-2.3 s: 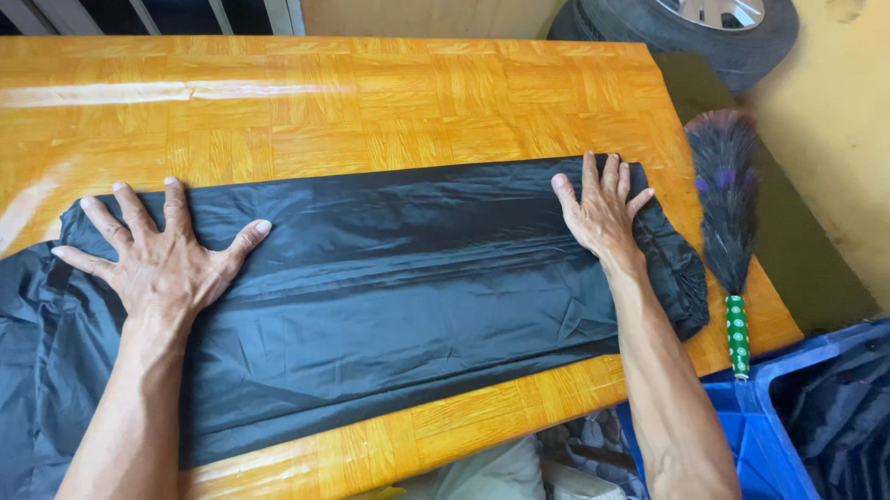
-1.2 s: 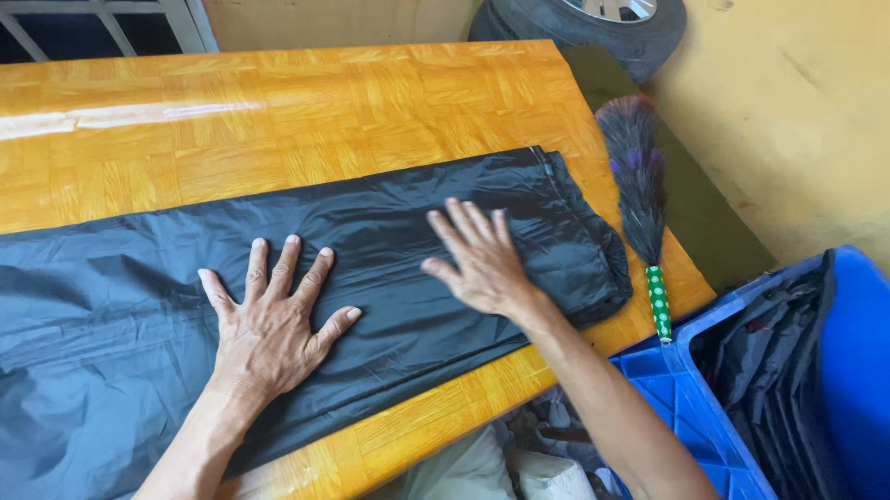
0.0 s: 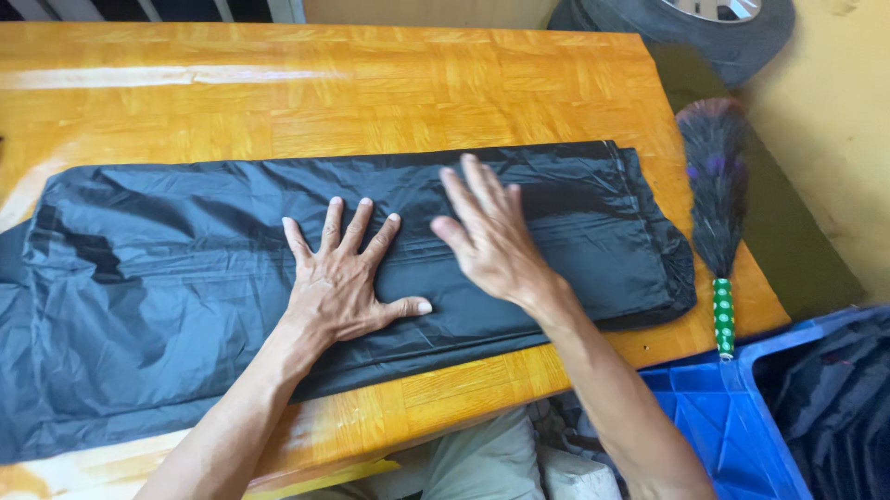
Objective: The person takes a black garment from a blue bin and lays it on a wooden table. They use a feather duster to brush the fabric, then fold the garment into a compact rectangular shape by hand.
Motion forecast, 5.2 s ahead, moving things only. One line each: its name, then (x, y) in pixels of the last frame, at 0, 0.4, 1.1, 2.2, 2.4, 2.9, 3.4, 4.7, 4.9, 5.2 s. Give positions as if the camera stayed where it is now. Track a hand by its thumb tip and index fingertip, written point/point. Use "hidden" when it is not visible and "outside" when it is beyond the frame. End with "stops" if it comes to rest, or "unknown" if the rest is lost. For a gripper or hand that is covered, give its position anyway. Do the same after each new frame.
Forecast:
black garment: (327, 278) (349, 273) (337, 276) (331, 275) (337, 275) (338, 277) (335, 279) (344, 274) (341, 275) (336, 273)
left hand: (432, 315)/(399, 223) (390, 255)/(380, 213) (250, 204)/(160, 181) (220, 199)/(88, 164) (395, 258)/(320, 193) (236, 277)/(126, 250) (364, 311)/(296, 247) (57, 411)/(14, 386) (229, 327)/(190, 291) (410, 236)/(376, 174)
right hand: (440, 231)/(447, 179) (384, 205)/(383, 171) (362, 217)/(383, 172) (352, 228)/(384, 171) (354, 229)/(382, 169) (353, 231)/(383, 171) (359, 235)/(386, 170) (360, 234)/(388, 170) (359, 233)/(388, 169) (384, 202)/(386, 169)

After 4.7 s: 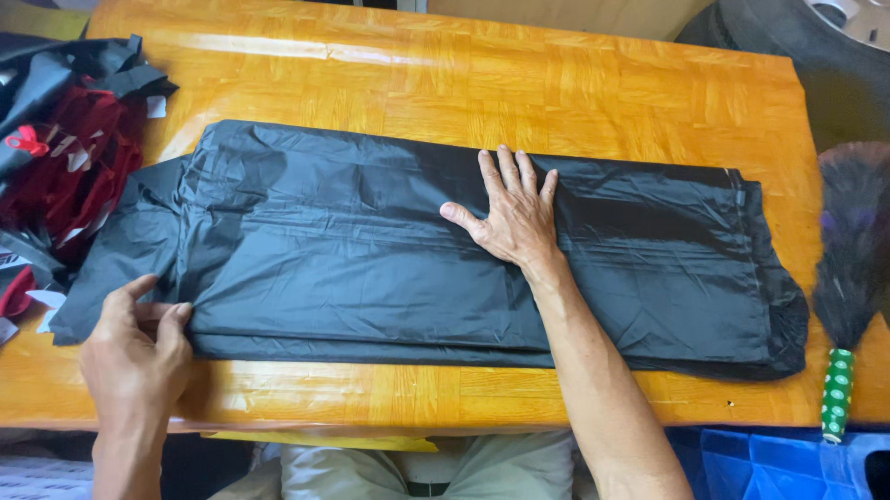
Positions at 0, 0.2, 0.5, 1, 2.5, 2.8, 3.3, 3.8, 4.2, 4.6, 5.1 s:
black garment: (424, 253) (423, 252) (418, 251) (401, 247) (406, 255) (406, 251) (402, 252) (405, 253) (418, 255) stops
left hand: (177, 316)/(153, 288) (321, 277)/(298, 238) (495, 229)/(475, 163) (517, 292)/(488, 193) (516, 296)/(485, 194) (519, 294)/(479, 185) (518, 285)/(474, 190) (507, 258)/(471, 186) (470, 210)/(470, 172) (373, 175)/(325, 147) (350, 169)/(265, 134)
right hand: (447, 218)/(485, 162) (446, 217)/(485, 161) (475, 192)/(483, 160) (490, 245)/(503, 192) (559, 271)/(588, 216) (446, 195)/(466, 158) (627, 179)/(664, 171) (463, 180)/(484, 151) (470, 180)/(478, 160) (460, 187)/(478, 160) (455, 188)/(479, 160)

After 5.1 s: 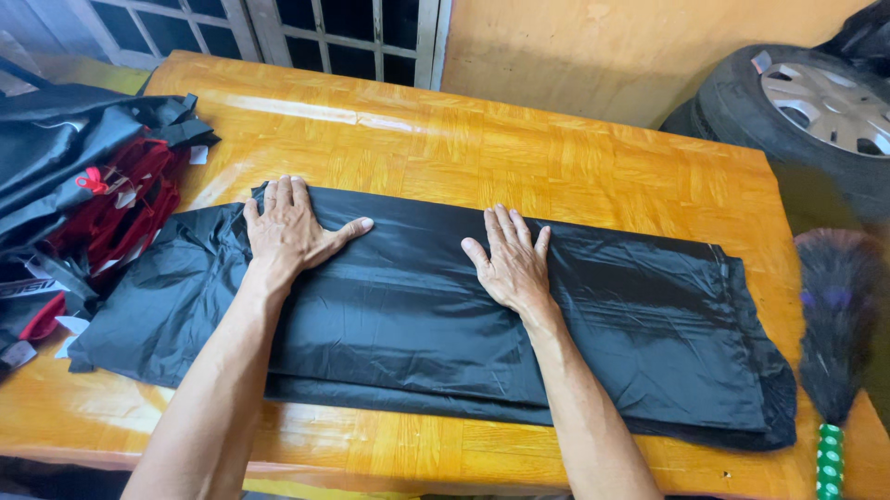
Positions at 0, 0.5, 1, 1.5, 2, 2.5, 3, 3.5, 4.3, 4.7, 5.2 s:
left hand: (374, 223)/(298, 187) (271, 160)/(249, 161) (261, 183)/(257, 175) (264, 185)/(255, 177) (431, 270)/(401, 221) (436, 295)/(397, 223) (387, 277)/(339, 224) (385, 285)/(337, 222) (512, 340)/(496, 277) (512, 341)/(496, 278) (496, 334)/(498, 312)
right hand: (467, 246)/(488, 222) (466, 246)/(488, 221) (466, 250)/(488, 219) (454, 259)/(490, 218) (451, 257)/(489, 220) (441, 279)/(479, 218) (446, 306)/(474, 249) (447, 309)/(476, 248) (650, 323)/(675, 293) (565, 342)/(584, 299) (528, 335)/(531, 320)

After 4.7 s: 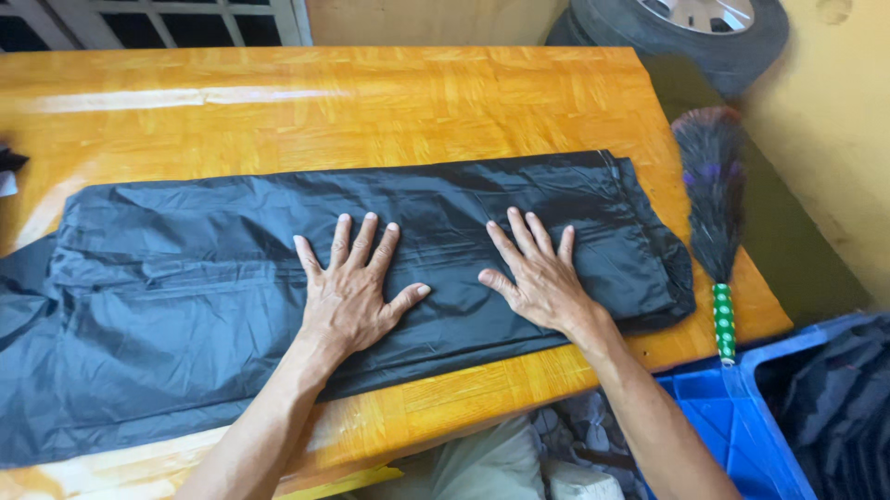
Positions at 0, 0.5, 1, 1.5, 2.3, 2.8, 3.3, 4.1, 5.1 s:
black garment: (334, 281) (339, 281) (339, 282) (327, 282) (332, 287) (388, 274) (371, 293) (374, 296) (379, 288)
left hand: (427, 296)/(399, 237) (411, 294)/(409, 271) (479, 414)/(431, 291) (473, 412)/(426, 293) (387, 405)/(383, 346) (432, 374)/(430, 368) (342, 302)/(312, 264) (270, 294)/(218, 241) (151, 216)/(122, 208)
right hand: (483, 282)/(493, 235) (446, 285)/(445, 270) (400, 181)/(393, 162) (395, 199)/(411, 185) (358, 187)/(365, 178) (406, 183)/(419, 182) (313, 252)/(304, 202) (188, 253)/(195, 209) (172, 274)/(189, 217)

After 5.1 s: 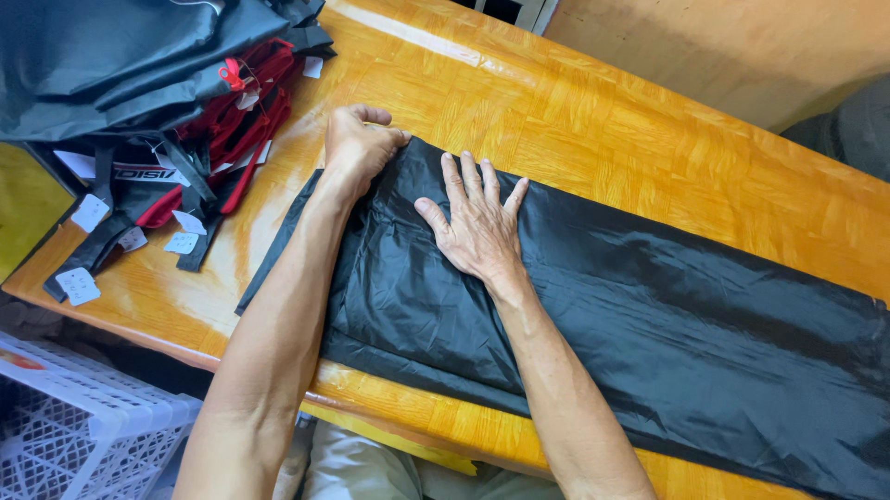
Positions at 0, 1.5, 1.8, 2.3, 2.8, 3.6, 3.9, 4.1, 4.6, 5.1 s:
black garment: (563, 308) (567, 307) (564, 311) (567, 308) (565, 315) (565, 310) (561, 312) (563, 314) (575, 320) (581, 317)
left hand: (410, 148)/(389, 130) (451, 185)/(417, 146) (344, 160)/(319, 165) (349, 175)/(340, 154) (435, 222)/(423, 175) (452, 281)/(437, 202) (424, 313)/(407, 243) (424, 318)/(404, 245) (416, 307)/(403, 248) (340, 297)/(337, 266)
right hand: (419, 208)/(445, 165) (420, 224)/(439, 171) (404, 220)/(439, 167) (393, 231)/(436, 168) (417, 239)/(437, 170) (418, 240)/(438, 168) (402, 232)/(438, 171) (413, 215)/(438, 169) (416, 253)/(429, 217) (398, 272)/(429, 219)

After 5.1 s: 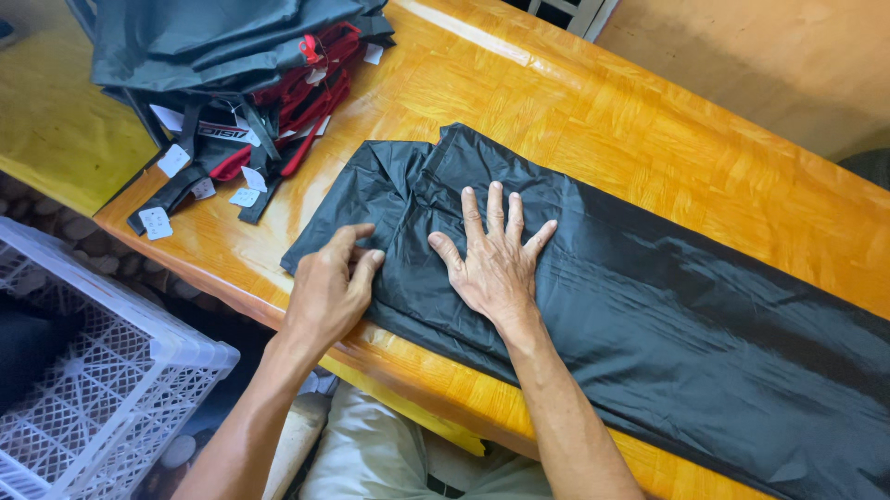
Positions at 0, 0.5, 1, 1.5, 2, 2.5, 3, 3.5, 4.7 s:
black garment: (605, 306) (596, 302) (597, 305) (597, 303) (598, 304) (602, 305) (599, 308) (582, 304) (598, 307)
left hand: (378, 262)/(378, 234) (388, 283)/(395, 237) (382, 293)/(386, 261) (372, 284)/(379, 269) (377, 289)/(377, 273) (381, 295)/(401, 270) (516, 197)/(508, 163) (511, 192)/(500, 159) (491, 227)/(487, 183)
right hand: (434, 244)/(467, 200) (433, 244)/(466, 199) (433, 243)/(467, 200) (434, 243)/(468, 201) (433, 245)/(468, 201) (430, 250)/(468, 202) (429, 253)/(465, 213) (483, 238)/(503, 198) (466, 247)/(517, 180)

